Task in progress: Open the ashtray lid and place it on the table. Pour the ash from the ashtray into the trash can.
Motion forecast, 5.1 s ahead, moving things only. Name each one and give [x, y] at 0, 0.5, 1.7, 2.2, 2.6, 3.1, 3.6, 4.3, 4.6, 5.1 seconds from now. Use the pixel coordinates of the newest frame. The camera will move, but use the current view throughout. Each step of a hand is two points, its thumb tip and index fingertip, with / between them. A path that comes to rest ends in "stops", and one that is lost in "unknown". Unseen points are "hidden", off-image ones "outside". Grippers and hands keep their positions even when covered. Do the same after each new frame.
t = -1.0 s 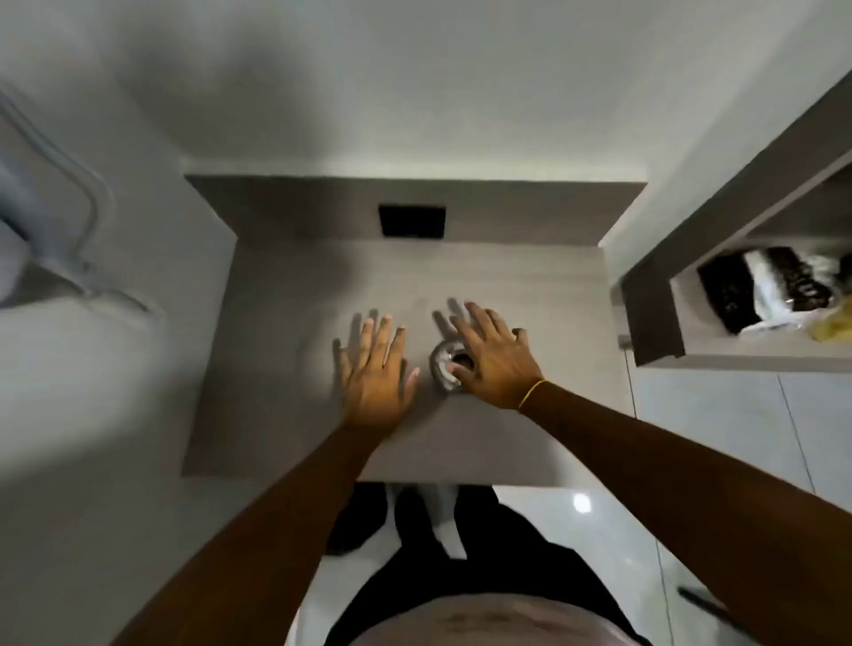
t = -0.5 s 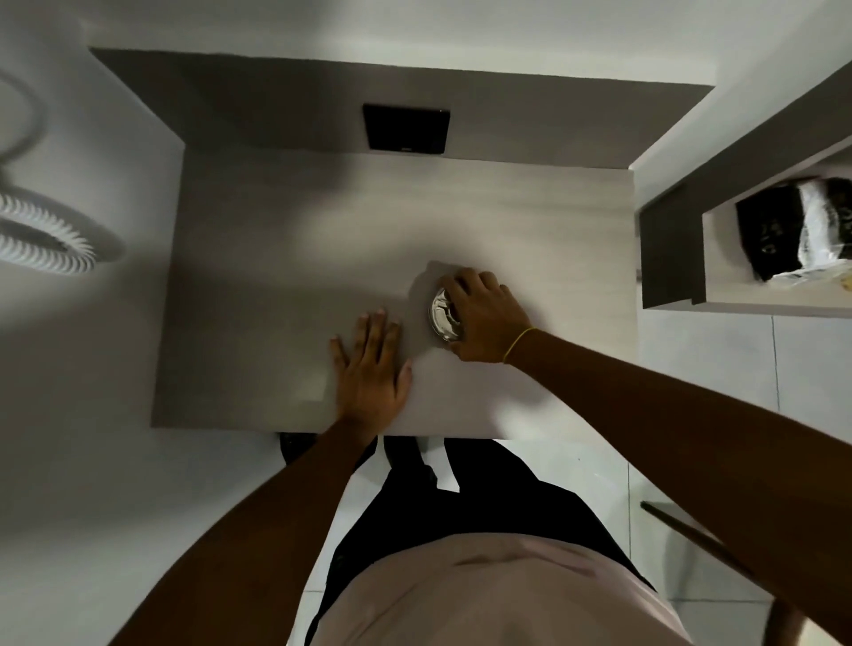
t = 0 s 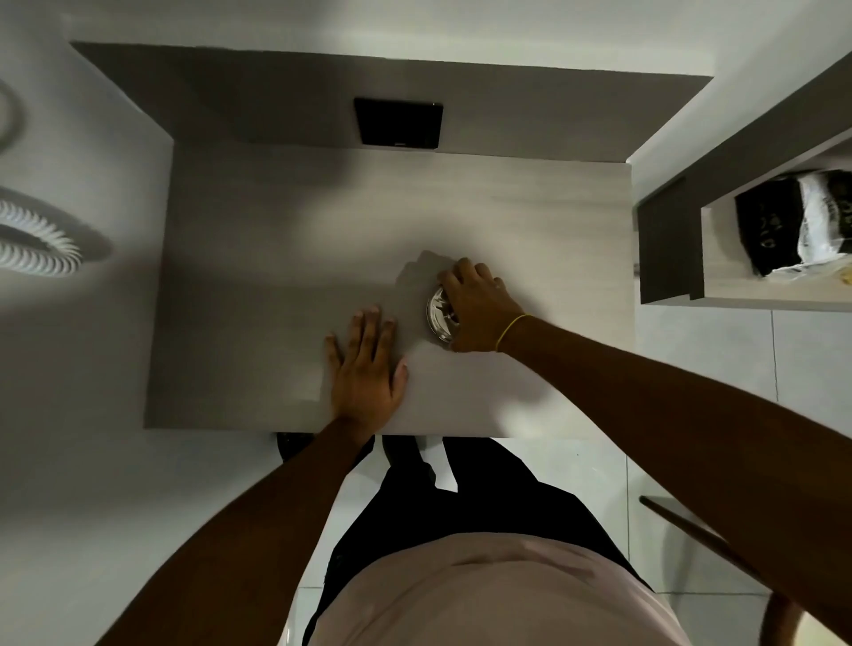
shiny metal ashtray lid with center hole: [453, 314] [465, 309] [564, 312] stops
round metal ashtray bowl: hidden [456, 312] [456, 312] [456, 315] [389, 358] [280, 483] [309, 449] [317, 444] [319, 439] [307, 458]
left hand: [401, 361]/[383, 319] [401, 357]/[384, 319] [398, 358]/[381, 320] [400, 360]/[384, 319] [350, 419]/[326, 385] [300, 542]/[270, 518] [311, 541]/[282, 524] [328, 548]/[300, 530] [330, 546]/[303, 527] [325, 557]/[295, 535]
right hand: [445, 352]/[447, 284] [462, 352]/[458, 279] [496, 318]/[526, 270] [477, 309]/[476, 291] [417, 361]/[398, 336] [290, 488]/[248, 464] [321, 449]/[279, 458] [319, 446]/[286, 451] [322, 442]/[288, 446] [319, 459]/[295, 443]

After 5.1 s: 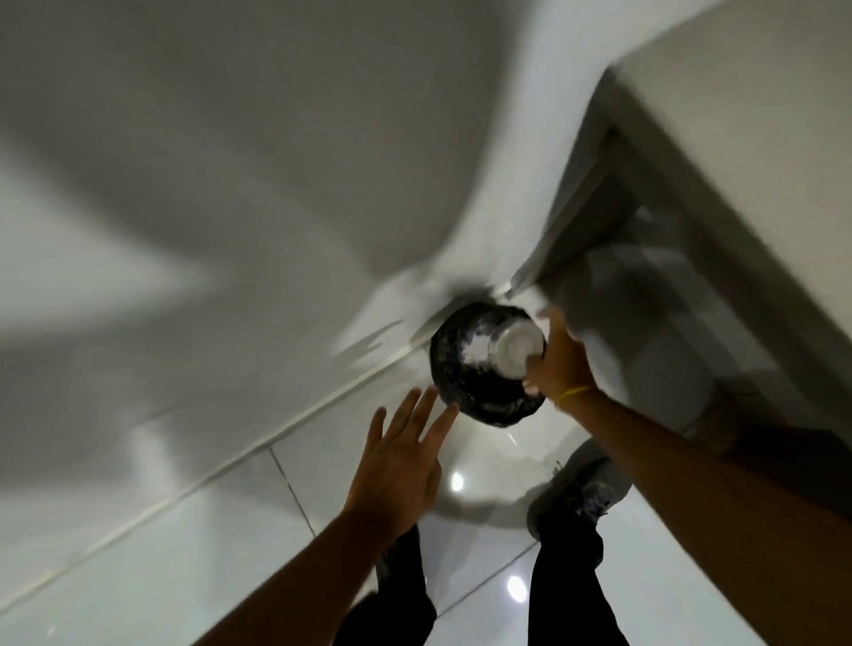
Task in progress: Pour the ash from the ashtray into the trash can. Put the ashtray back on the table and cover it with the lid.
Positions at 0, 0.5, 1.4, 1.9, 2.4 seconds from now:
round metal ashtray bowl: [516, 349] outside outside outside outside
left hand: [433, 462]/[448, 401] [768, 367]/[782, 313] outside outside outside
right hand: [537, 364]/[534, 321] outside outside outside outside

